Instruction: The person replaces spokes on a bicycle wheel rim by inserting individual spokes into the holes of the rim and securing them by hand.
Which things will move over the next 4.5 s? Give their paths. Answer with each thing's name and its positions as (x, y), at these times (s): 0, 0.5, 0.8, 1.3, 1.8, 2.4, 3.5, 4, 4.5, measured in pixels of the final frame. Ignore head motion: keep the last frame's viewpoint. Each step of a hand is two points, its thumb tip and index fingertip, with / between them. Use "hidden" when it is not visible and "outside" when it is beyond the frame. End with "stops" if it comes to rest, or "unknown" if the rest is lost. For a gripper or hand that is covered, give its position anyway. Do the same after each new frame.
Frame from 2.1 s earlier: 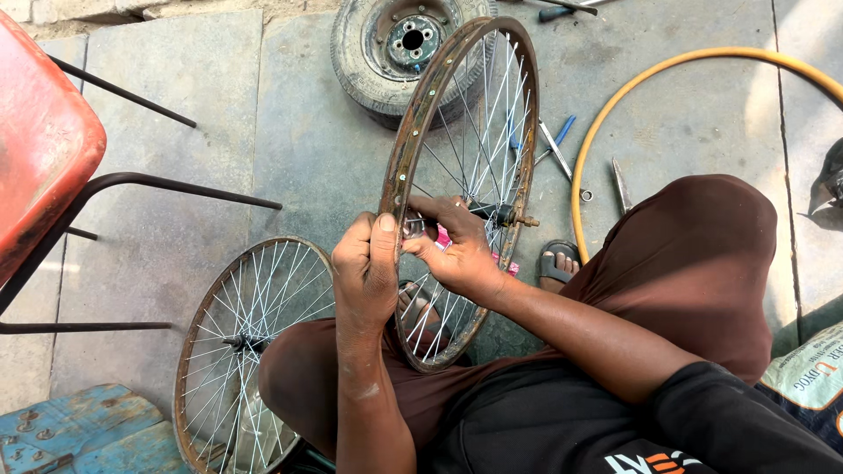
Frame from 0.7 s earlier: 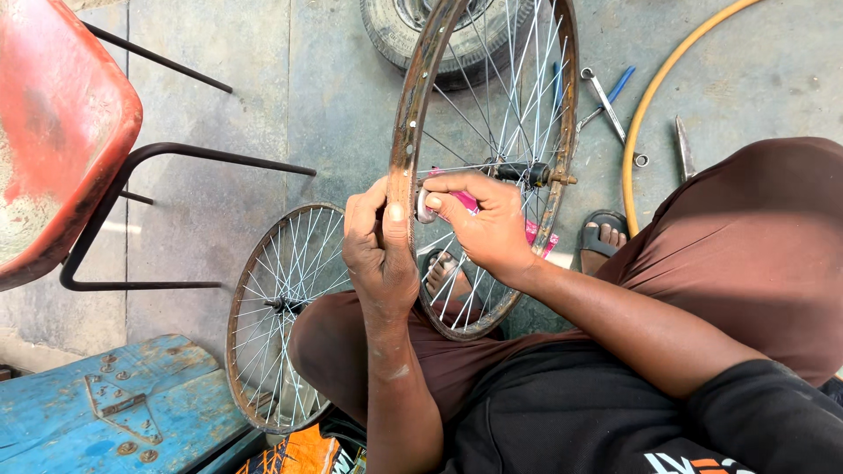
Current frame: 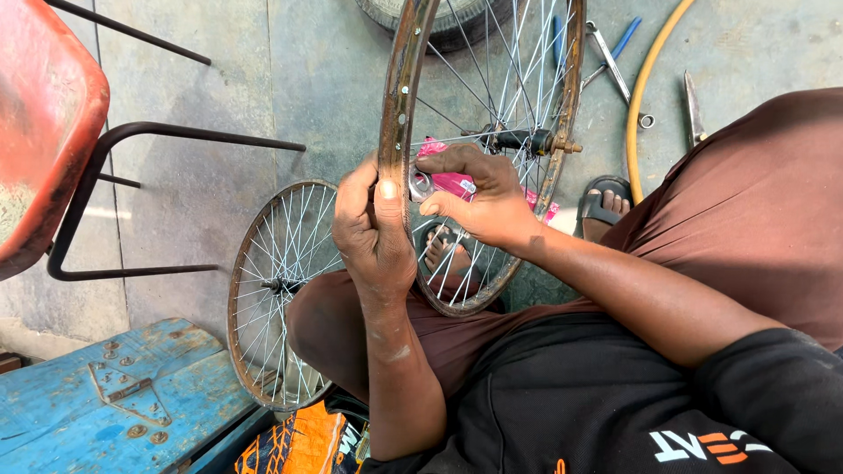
rusty spoked bicycle wheel: (482, 125) (489, 132) (491, 131) (485, 124) (488, 124) (487, 126) (511, 127) (500, 113) (496, 129)
round metal spoke key: (420, 184) (418, 195) (430, 190) (427, 180) (434, 182) (436, 217) (437, 201) (442, 183) (439, 205)
left hand: (386, 182)/(388, 158) (388, 180)/(390, 155) (398, 179)/(395, 154) (392, 175)/(394, 145) (392, 173)/(393, 138) (385, 172)/(392, 133) (414, 170)/(412, 129) (418, 174)/(430, 159) (412, 182)/(419, 205)
right hand: (423, 209)/(424, 163) (413, 167)/(424, 187) (426, 206)/(421, 170) (430, 218)/(432, 167) (443, 179)/(442, 161) (442, 232)/(428, 194) (434, 196)/(454, 208) (445, 201)/(443, 157) (444, 166)/(454, 188)

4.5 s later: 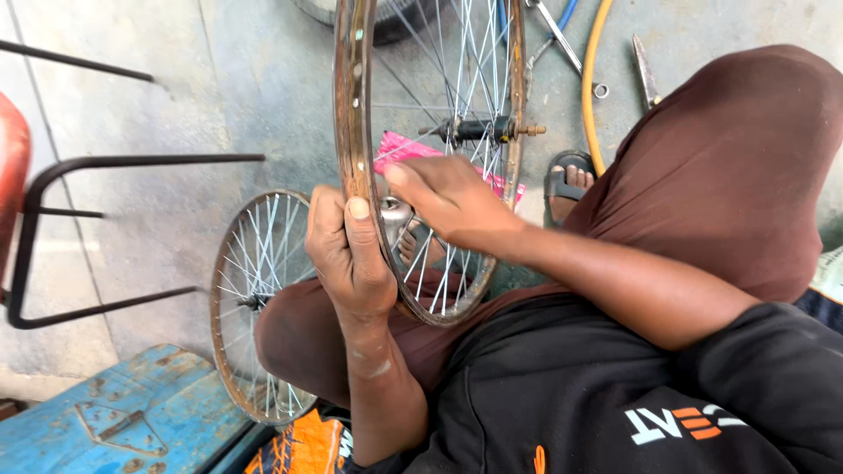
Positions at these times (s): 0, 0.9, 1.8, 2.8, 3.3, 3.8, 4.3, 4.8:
rusty spoked bicycle wheel: (435, 129) (429, 129) (417, 131) (411, 137) (407, 136) (423, 130) (435, 130) (425, 128)
round metal spoke key: (394, 211) (400, 200) hidden hidden (440, 143) (404, 174) (385, 195) (384, 191)
left hand: (352, 196)/(368, 217) (358, 197)/(371, 223) (351, 196)/(363, 188) (350, 183)/(360, 175) (341, 193)/(344, 171) stops
right hand: (392, 171)/(409, 190) (395, 210)/(393, 182) (450, 90)/(452, 83) (547, 141)/(561, 129) (437, 167)/(454, 140) (389, 203)/(404, 148) (386, 202)/(387, 182) (381, 196)/(379, 173)

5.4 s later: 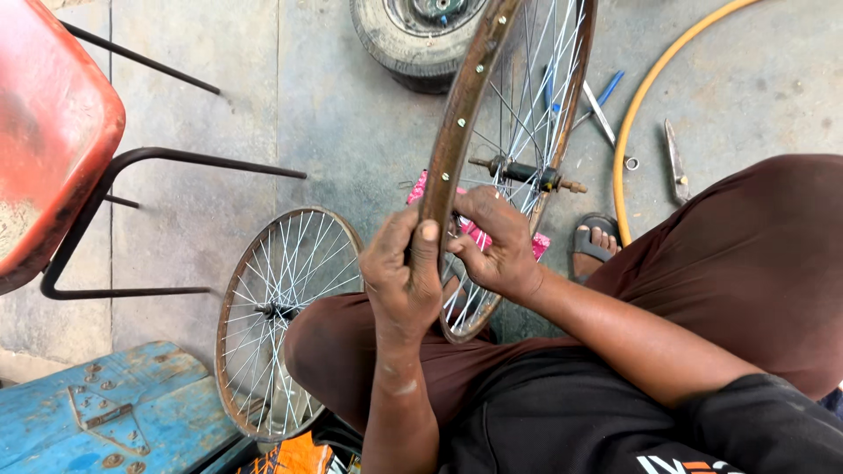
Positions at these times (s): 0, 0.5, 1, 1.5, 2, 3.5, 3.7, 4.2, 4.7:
rusty spoked bicycle wheel: (507, 155) (492, 177) (500, 185) (507, 178) (497, 178) (483, 159) (481, 159) (478, 165) (487, 174)
round metal spoke key: (452, 229) (464, 231) (464, 227) (455, 220) (444, 235) (448, 195) (436, 203) (427, 209) (453, 221)
left hand: (431, 221)/(434, 209) (436, 235)/(437, 210) (432, 227)/(434, 251) (437, 226)/(436, 218) (423, 228)/(437, 253) (397, 208)/(396, 172) (393, 210)/(391, 174) (398, 220)/(391, 182) (420, 225)/(422, 191)
right hand: (442, 243)/(446, 196) (453, 195)/(463, 224) (454, 264)/(451, 212) (466, 211)/(461, 222) (450, 260)/(442, 219) (457, 192)/(450, 175) (443, 216)/(429, 192) (429, 211)/(427, 196) (451, 221)/(441, 202)

